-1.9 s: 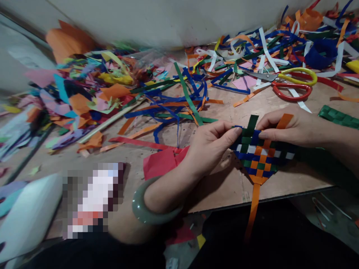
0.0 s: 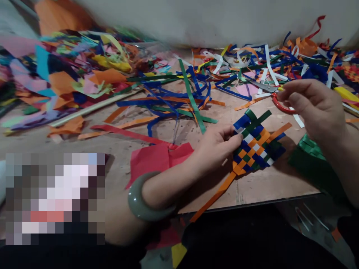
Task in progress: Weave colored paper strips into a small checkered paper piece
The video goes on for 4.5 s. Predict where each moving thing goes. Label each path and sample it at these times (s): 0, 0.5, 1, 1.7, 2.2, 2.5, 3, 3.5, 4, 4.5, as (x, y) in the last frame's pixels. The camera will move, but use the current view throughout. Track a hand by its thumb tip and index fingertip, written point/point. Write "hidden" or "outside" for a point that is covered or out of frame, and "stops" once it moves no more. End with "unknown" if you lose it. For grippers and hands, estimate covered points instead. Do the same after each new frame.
multicolored checkered woven piece: (255, 146) (266, 157) (264, 158) (265, 160) (263, 157) (263, 160) (259, 162) (255, 167) (256, 164) (254, 170)
left hand: (250, 140)/(246, 142) (250, 147)/(252, 156) (257, 148)/(267, 153) (258, 150)/(266, 154) (257, 146)/(267, 148) (260, 148)/(268, 147) (255, 146)/(261, 129) (258, 142)/(259, 135) (256, 142)/(257, 132) (259, 144)/(260, 136)
right hand: (279, 96)/(274, 92) (256, 130)/(247, 129) (259, 128)/(257, 136) (258, 131)/(256, 138) (269, 115)/(258, 116) (264, 122)/(256, 126) (263, 129)/(266, 136) (257, 134)/(269, 143) (263, 128)/(251, 127) (259, 134)/(256, 138)

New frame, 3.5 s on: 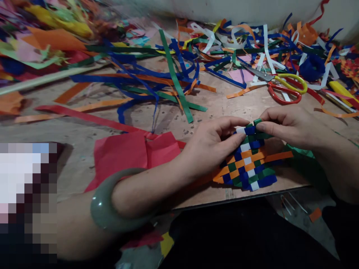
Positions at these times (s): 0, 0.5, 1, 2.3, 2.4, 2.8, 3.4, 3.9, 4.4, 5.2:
multicolored checkered woven piece: (247, 161) (248, 157) (246, 164) (245, 153) (245, 153) (246, 155) (245, 147) (243, 140) (239, 145) (239, 148)
left hand: (252, 135)/(253, 127) (250, 134)/(251, 124) (252, 136)/(254, 128) (245, 127)/(243, 132) (247, 129)/(242, 133) (251, 128)/(243, 131) (249, 114)/(235, 119) (235, 103)/(229, 111) (235, 102)/(226, 124) unknown
right hand: (250, 126)/(263, 136) (258, 119)/(245, 118) (253, 126)/(250, 131) (256, 129)/(235, 118) (257, 128)/(234, 117) (254, 130)/(234, 123) (259, 123)/(244, 102) (248, 126)/(247, 127) (249, 132)/(246, 136) (250, 135)/(247, 138)

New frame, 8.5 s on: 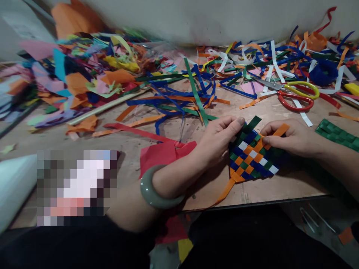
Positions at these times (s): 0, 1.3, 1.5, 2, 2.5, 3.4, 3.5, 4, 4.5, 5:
multicolored checkered woven piece: (253, 154) (260, 118) (260, 118) (258, 120) (254, 110) (252, 132) (255, 135) (271, 143) (270, 144) (258, 142)
left hand: (255, 119)/(240, 134) (244, 133)/(251, 114) (235, 125)/(251, 114) (230, 126)/(248, 110) (257, 133)/(250, 135) (242, 124)/(250, 121) (246, 132)/(255, 124) (264, 153)/(270, 140) (259, 149)/(272, 143) (248, 121)/(255, 122)
right hand: (261, 141)/(260, 144) (267, 109)/(272, 110) (285, 94)/(272, 107) (279, 100)/(280, 90) (271, 120)/(266, 113) unknown

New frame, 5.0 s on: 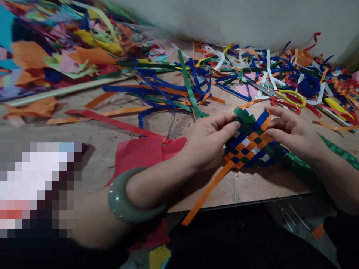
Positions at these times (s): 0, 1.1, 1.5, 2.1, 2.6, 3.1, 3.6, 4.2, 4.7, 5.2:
multicolored checkered woven piece: (252, 143) (246, 150) (246, 151) (247, 152) (246, 156) (248, 152) (247, 153) (249, 150) (247, 151) (237, 136)
left hand: (244, 122)/(250, 123) (244, 116)/(233, 124) (241, 120)/(232, 129) (242, 123)/(237, 123) (244, 128)/(233, 129) (244, 116)/(234, 132) unknown
right hand: (263, 128)/(259, 105) (255, 145)/(258, 147) (252, 145)/(257, 148) (252, 144)/(258, 150) (252, 145)/(257, 151) (249, 143)/(259, 147) (252, 144)/(259, 149) (254, 139)/(260, 145) (251, 140)/(258, 145) (263, 104)/(254, 114)

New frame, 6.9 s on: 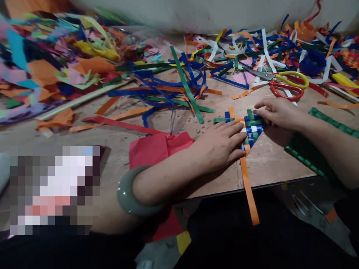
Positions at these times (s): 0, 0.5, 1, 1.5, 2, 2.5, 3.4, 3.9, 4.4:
left hand: (247, 151)/(247, 137) (252, 160)/(246, 141) (255, 163)/(253, 133) (256, 161)/(249, 127) (256, 161)/(250, 128) (255, 160)/(249, 128) (256, 161)/(249, 131) (255, 162)/(249, 133) (256, 160)/(251, 129)
right hand: (255, 113)/(251, 112) (258, 124)/(257, 121) (261, 118)/(257, 114) (259, 129)/(257, 127) (258, 129)/(253, 123) (257, 129)/(250, 120) (255, 129)/(251, 123) (255, 129)/(251, 124) (261, 122)/(251, 114)

